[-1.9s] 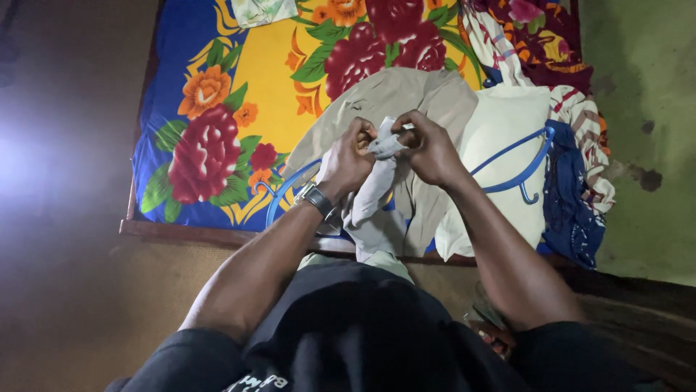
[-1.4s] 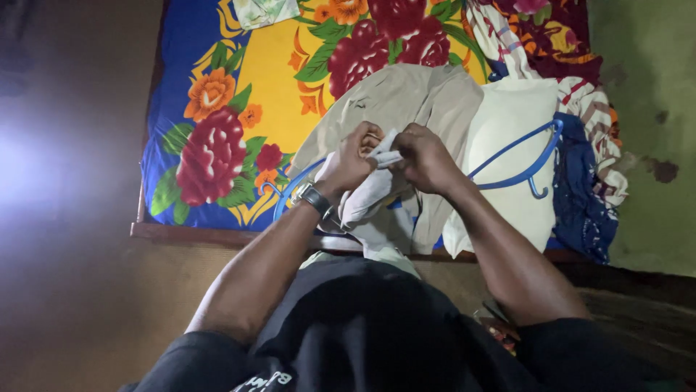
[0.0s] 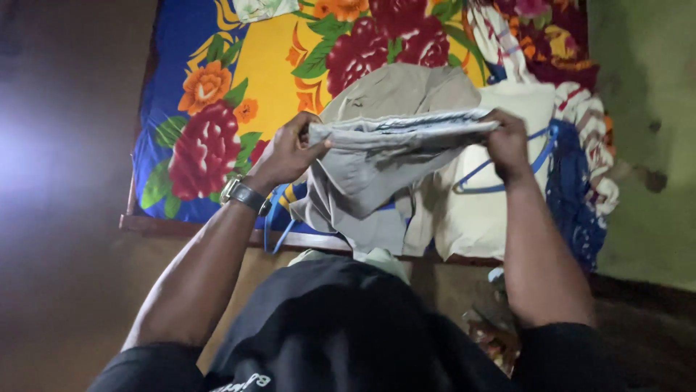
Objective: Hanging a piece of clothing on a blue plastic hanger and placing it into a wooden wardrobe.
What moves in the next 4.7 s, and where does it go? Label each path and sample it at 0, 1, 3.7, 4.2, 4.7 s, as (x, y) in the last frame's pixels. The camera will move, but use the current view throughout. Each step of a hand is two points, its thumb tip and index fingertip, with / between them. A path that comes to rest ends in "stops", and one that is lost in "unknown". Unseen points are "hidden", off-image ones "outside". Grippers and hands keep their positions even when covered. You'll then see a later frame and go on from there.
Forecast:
light grey trousers: (381, 163) (353, 179) (557, 196) (531, 166) (447, 197)
left hand: (331, 144)/(321, 128) (358, 150)/(323, 106) (410, 181)/(385, 181) (375, 173)/(373, 152) (302, 203)/(298, 185)
right hand: (482, 130)/(477, 127) (367, 147)/(362, 117) unknown

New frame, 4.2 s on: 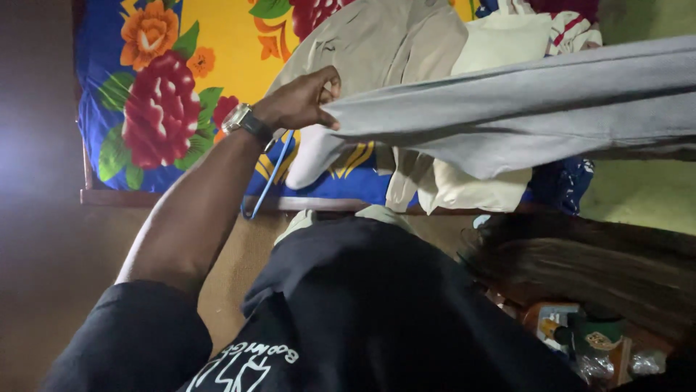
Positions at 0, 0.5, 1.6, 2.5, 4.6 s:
light grey trousers: (511, 111) (423, 149) (288, 183) (382, 190) (450, 187)
blue plastic hanger: (276, 169) (276, 169) (276, 169) (276, 169) (243, 135)
left hand: (339, 128)/(337, 103) (266, 164)/(260, 144) (181, 166)/(174, 143) (231, 177)/(232, 171) (269, 201)/(257, 202)

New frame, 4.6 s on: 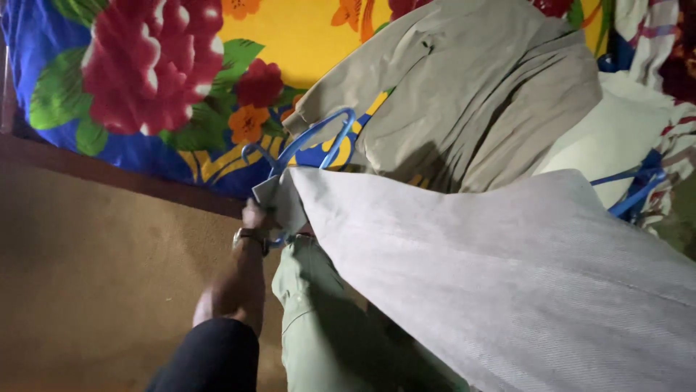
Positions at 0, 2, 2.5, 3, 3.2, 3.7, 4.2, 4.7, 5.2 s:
light grey trousers: (500, 267) (689, 11) outside outside (596, 261) (614, 204) (384, 279) (446, 248) (513, 265)
blue plastic hanger: (294, 150) (375, 181) (410, 115) (482, 85) (581, 12) outside (522, 211) (665, 213) (667, 186)
left hand: (278, 205)/(261, 200) (379, 229)/(374, 220) (397, 166)/(407, 157) (434, 155)/(441, 155) (474, 140)/(474, 137) (573, 253)/(550, 183) (418, 308)/(419, 286) (429, 290)/(412, 295) (494, 336)/(482, 318)

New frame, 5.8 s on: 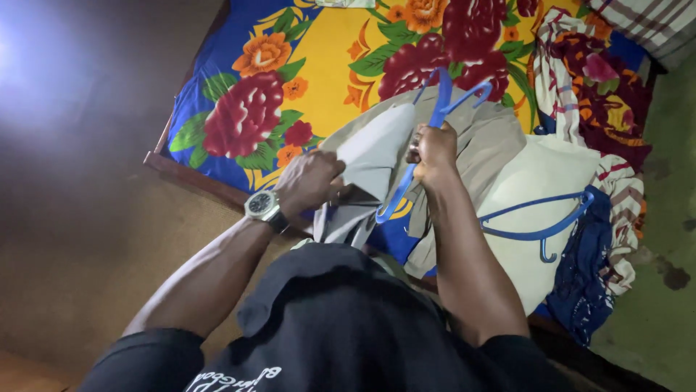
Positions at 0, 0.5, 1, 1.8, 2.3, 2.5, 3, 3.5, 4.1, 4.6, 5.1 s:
light grey trousers: (370, 158) (377, 147) (389, 136) (372, 160) (368, 172) (368, 177) (372, 181) (368, 180) (367, 174) (349, 156) (370, 173)
blue plastic hanger: (437, 118) (441, 109) (455, 108) (437, 134) (414, 117) (407, 122) (411, 129) (414, 136) (409, 140) (395, 127) (430, 108)
left hand: (345, 188)/(335, 179) (365, 206)/(374, 201) (373, 187)/(385, 154) (371, 174)/(374, 168) (351, 145)/(351, 148) (356, 116)/(352, 117) (366, 125)/(363, 129) (341, 144)/(347, 149) (345, 125)/(346, 127) (343, 95)/(331, 88) (356, 193)/(354, 155)
right hand: (421, 130)/(422, 127) (420, 108)/(429, 110) (442, 99)/(450, 108) (422, 129)/(427, 140) (407, 124)/(406, 136) (405, 131)/(399, 144) (409, 138)/(401, 153) (412, 148)/(405, 161) (409, 151)/(404, 164) (389, 143)/(384, 155) (432, 108)/(429, 101)

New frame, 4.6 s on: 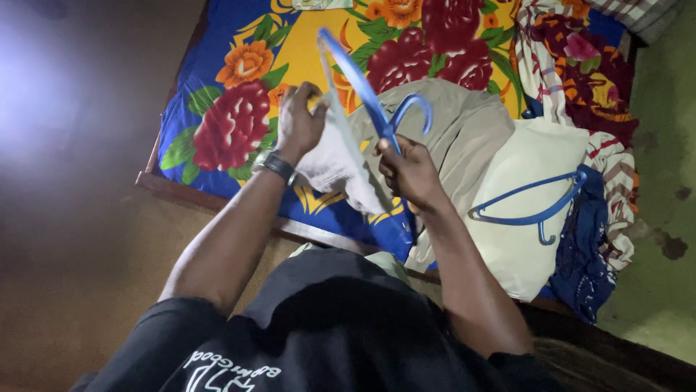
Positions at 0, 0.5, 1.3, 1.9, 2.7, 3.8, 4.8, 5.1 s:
light grey trousers: (339, 161) (362, 177) (376, 175) (377, 178) (386, 166) (354, 201) (381, 159) (340, 205)
blue plastic hanger: (383, 128) (415, 107) (436, 113) (448, 117) (448, 108) (417, 149) (401, 192) (405, 181)
left hand: (328, 101)/(316, 95) (350, 197)/(345, 160) (363, 160)/(363, 162) (350, 171)/(341, 156) (370, 182)/(358, 163) (315, 177)/(348, 176) (338, 129)/(356, 147) (322, 159)/(334, 164)
right hand: (378, 145)/(374, 157) (417, 107)/(414, 101) (415, 107)/(412, 97) (437, 106)/(428, 100) (447, 104)/(433, 96) (407, 145)/(400, 140) (398, 196)/(388, 189) (392, 186)/(384, 178)

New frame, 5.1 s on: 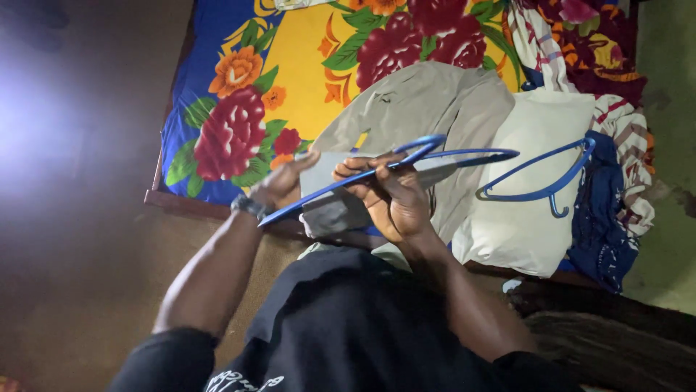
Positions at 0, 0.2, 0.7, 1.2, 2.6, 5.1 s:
light grey trousers: (337, 196) (345, 215) (356, 200) (379, 194) (431, 161) (398, 149)
blue plastic hanger: (397, 163) (398, 162) (404, 157) (401, 169) (437, 148) (387, 143)
beige long-sleeved shirt: (430, 114) (430, 114) (430, 114) (430, 114) (441, 117) (400, 144)
left hand: (316, 153)/(330, 157) (316, 189)/(329, 189) (286, 152)/(295, 151) (353, 188)/(352, 183) (414, 171)/(406, 171) (364, 163)/(359, 163)
right hand: (384, 170)/(375, 163) (384, 164)/(367, 160) (393, 154)/(381, 149) (392, 177)/(383, 182) (466, 157)/(466, 155) (433, 184)/(425, 190)

